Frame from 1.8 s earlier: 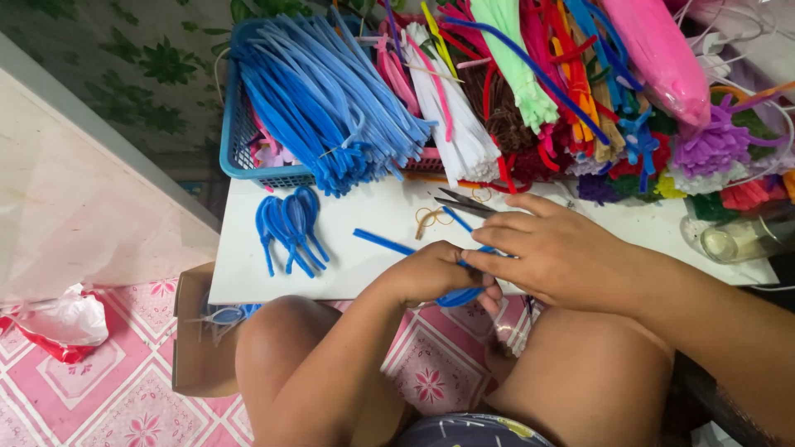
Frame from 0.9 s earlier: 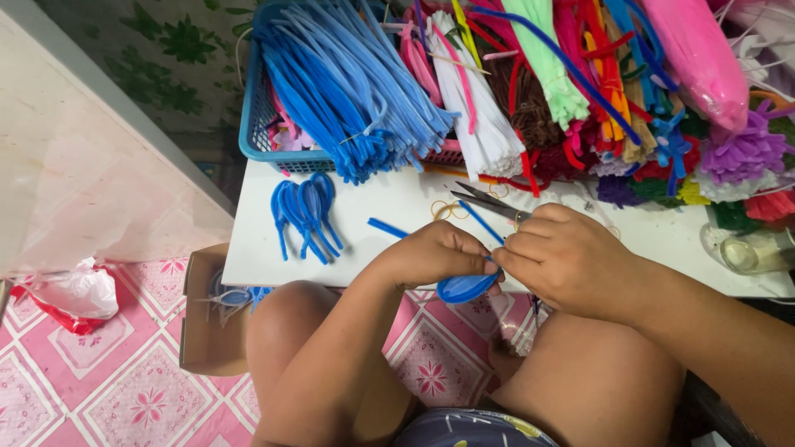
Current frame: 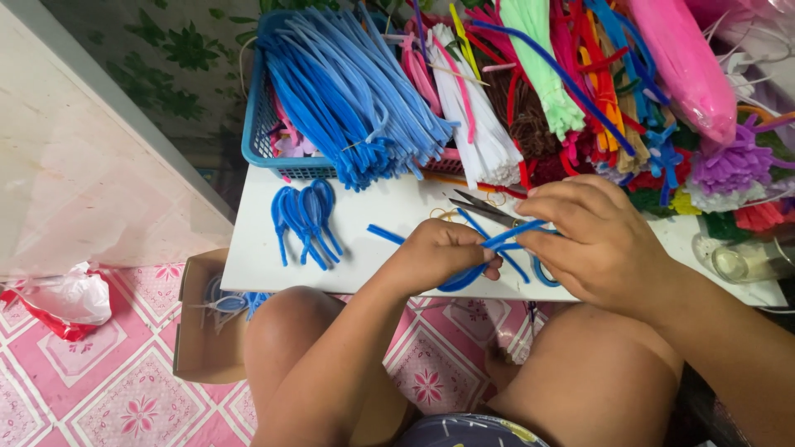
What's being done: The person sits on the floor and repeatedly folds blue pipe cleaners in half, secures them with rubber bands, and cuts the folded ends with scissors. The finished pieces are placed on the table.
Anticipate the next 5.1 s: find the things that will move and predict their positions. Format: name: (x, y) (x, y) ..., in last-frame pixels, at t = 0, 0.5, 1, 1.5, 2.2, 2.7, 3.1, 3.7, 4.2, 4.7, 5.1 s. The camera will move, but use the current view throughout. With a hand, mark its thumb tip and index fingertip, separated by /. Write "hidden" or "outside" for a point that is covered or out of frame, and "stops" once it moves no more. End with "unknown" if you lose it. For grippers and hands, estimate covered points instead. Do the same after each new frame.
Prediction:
blue pipe cleaner petal: (470, 273) (483, 230) (501, 245) (502, 261) (501, 265) (465, 277) (495, 249) (477, 223) (477, 259) (479, 274) (470, 269)
left hand: (492, 252)/(499, 266) (482, 238)/(487, 244) (491, 254)/(497, 254) (491, 268)/(490, 270) (494, 274)/(499, 283) (487, 247)/(480, 266) (487, 250)/(491, 245) (481, 233)/(477, 241) (499, 242)/(491, 254) (506, 261)/(498, 271) (494, 253)/(494, 266)
right hand: (534, 244)/(519, 235) (507, 249)/(511, 248) (509, 236)/(517, 243) (499, 242)/(505, 239) (502, 250)/(510, 252) (488, 241)/(515, 239) (506, 251)/(513, 257) (476, 263)/(487, 261) (493, 232)/(496, 230) (502, 245)/(493, 240) (500, 234)/(490, 228)

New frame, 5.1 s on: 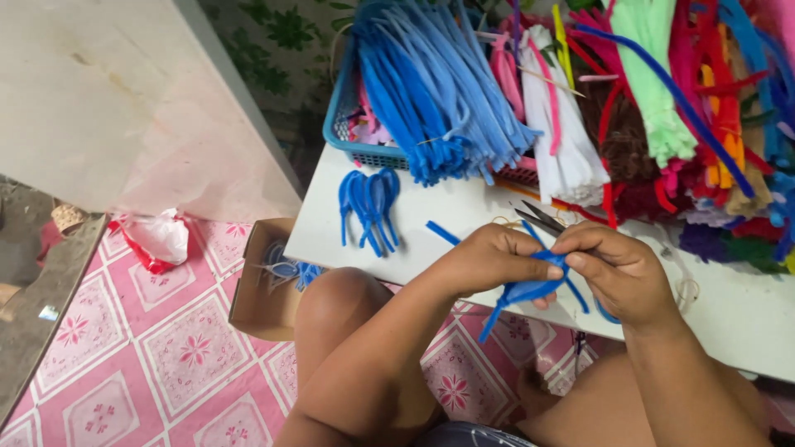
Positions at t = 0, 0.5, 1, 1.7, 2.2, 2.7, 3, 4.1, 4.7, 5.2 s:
blue pipe cleaner petal: (530, 287) (370, 185) (389, 193) (365, 197) stops
light blue pipe cleaner: hidden hidden hidden (481, 132) (504, 231) (615, 249) (619, 159) (492, 157) (490, 221) (476, 196)
left hand: (561, 276)/(558, 289) (366, 184)/(361, 160) (387, 156)/(389, 155) (449, 169)/(454, 167) (603, 311)/(617, 301) (460, 213)/(480, 207) (447, 192)/(457, 181) (544, 240)/(541, 238) (486, 219)/(492, 203) (469, 186)/(479, 177)
right hand: (569, 257)/(559, 248) (509, 174)/(503, 165) (503, 152)/(493, 144) (516, 162)/(513, 161) (651, 327)/(637, 306) (778, 310)/(765, 285) (766, 243)/(775, 230) (550, 251)/(538, 262) (551, 276)/(546, 291) (538, 250)/(531, 259)

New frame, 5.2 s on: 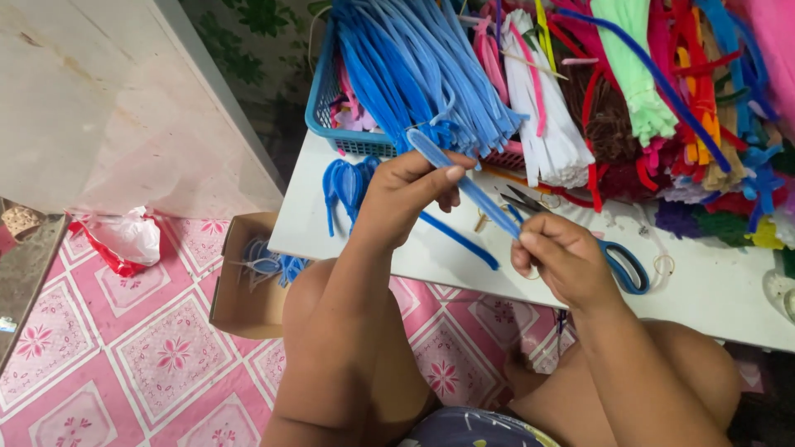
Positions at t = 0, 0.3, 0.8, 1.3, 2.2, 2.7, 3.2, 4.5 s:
light blue pipe cleaner: (463, 183) (448, 179) (451, 185) (476, 202) (494, 217) (501, 206) (514, 263) (514, 218)
short blue pipe cleaner piece: (460, 240) (460, 240) (487, 231) (541, 194) (525, 211) (526, 202) (533, 261) (550, 208)
left hand: (458, 172)/(466, 163) (443, 161)/(449, 159) (449, 166)/(451, 168) (476, 190)/(475, 184) (501, 202)/(501, 200) (510, 206)/(510, 199) (512, 260)/(507, 264) (514, 199)/(514, 203)
right hand: (525, 235)/(518, 244) (480, 247)/(485, 245) (497, 236)/(495, 221) (546, 221)/(547, 216) (516, 236)/(512, 228) (518, 230)/(511, 235) (531, 264)/(532, 269) (495, 226)/(501, 242)

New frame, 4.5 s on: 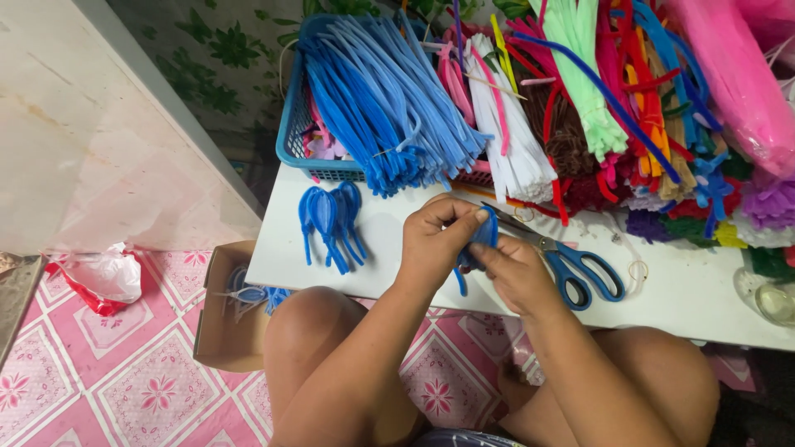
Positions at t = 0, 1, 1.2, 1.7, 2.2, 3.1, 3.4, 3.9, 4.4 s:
light blue pipe cleaner: (482, 233) (474, 276) (463, 255) (420, 217) (416, 195) (481, 242) (472, 231) (464, 220) (417, 193)
short blue pipe cleaner piece: (491, 231) (482, 270) (469, 239) (426, 211) (420, 192) (487, 233) (476, 223) (467, 216) (420, 189)
long blue pipe cleaner: hidden hidden hidden (414, 153) (436, 179) (576, 318) (511, 269) (490, 261) (467, 227)
left hand: (481, 215)/(480, 219) (502, 256)/(483, 276) (479, 240)/(463, 263) (424, 220)/(424, 232) (418, 204)/(412, 216) (496, 241)/(508, 245) (485, 233)/(498, 231) (463, 226)/(450, 251) (414, 201)/(407, 219)
right hand: (465, 242)/(472, 257) (492, 239)/(488, 239) (475, 203)/(471, 206) (427, 164)/(430, 155) (464, 202)/(471, 204) (550, 276)/(544, 250) (506, 272)/(508, 284) (495, 265)/(494, 255) (566, 290)/(556, 277)

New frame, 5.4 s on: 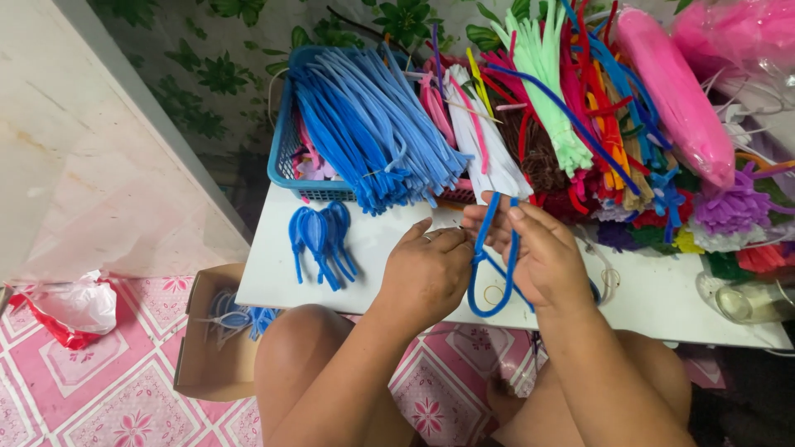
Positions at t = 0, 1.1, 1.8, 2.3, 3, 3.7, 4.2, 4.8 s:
light blue pipe cleaner: hidden (495, 329) (475, 347) (485, 330) (471, 334) (492, 301) stops
short blue pipe cleaner piece: hidden (492, 334) (480, 348) (489, 335) (476, 337) hidden hidden (506, 306)
long blue pipe cleaner: (487, 312) (532, 270) (524, 310) (522, 308) (493, 297) (530, 284) (525, 276) (511, 273)
left hand: (462, 255)/(470, 245) (510, 305)/(492, 324) (499, 325)/(474, 336) (506, 309)/(507, 316) (501, 306)/(502, 311) (516, 293)/(504, 300) (521, 293)/(513, 298) (503, 278)/(501, 281)
right hand: (513, 216)/(486, 196) (629, 148)/(609, 148) (512, 321)/(522, 318) (523, 309)/(530, 312) (525, 298)/(518, 297) (524, 298)/(528, 321) (526, 288)/(533, 291) (527, 284)/(527, 289)

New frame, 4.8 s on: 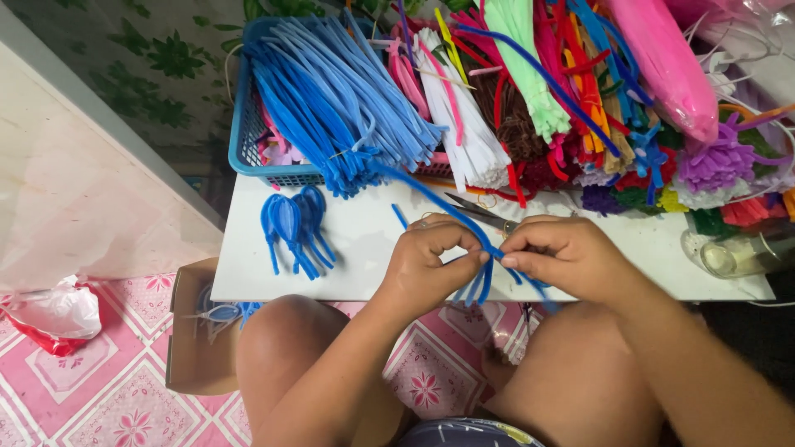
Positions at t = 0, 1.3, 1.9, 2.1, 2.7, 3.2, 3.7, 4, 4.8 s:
light blue pipe cleaner: (475, 283) (500, 286) (488, 261) (485, 247) (468, 243) (451, 256) (468, 266) (453, 290) (448, 291)
short blue pipe cleaner piece: (486, 283) (489, 287) (475, 256) (474, 243) (459, 241) (451, 256) (468, 266) (453, 293) (450, 297)
long blue pipe cleaner: (489, 248) (500, 257) (488, 236) (486, 225) (469, 226) (454, 256) (471, 266) (466, 267) (451, 302)
left hand: (481, 254)/(480, 258) (479, 272)/(472, 276) (462, 257)/(459, 266) (468, 251)/(463, 261) (493, 255)/(513, 251) (453, 265)/(455, 227) (462, 278)/(451, 278) (495, 285)/(491, 295) (484, 276)/(482, 282)
right hand: (506, 259)/(506, 264) (516, 260)/(520, 266) (493, 268)/(492, 280) (475, 270)/(470, 274) (444, 296)/(445, 322) (466, 273)/(480, 282) (483, 268)/(476, 254) (489, 262)/(467, 247) (483, 265)/(482, 261)

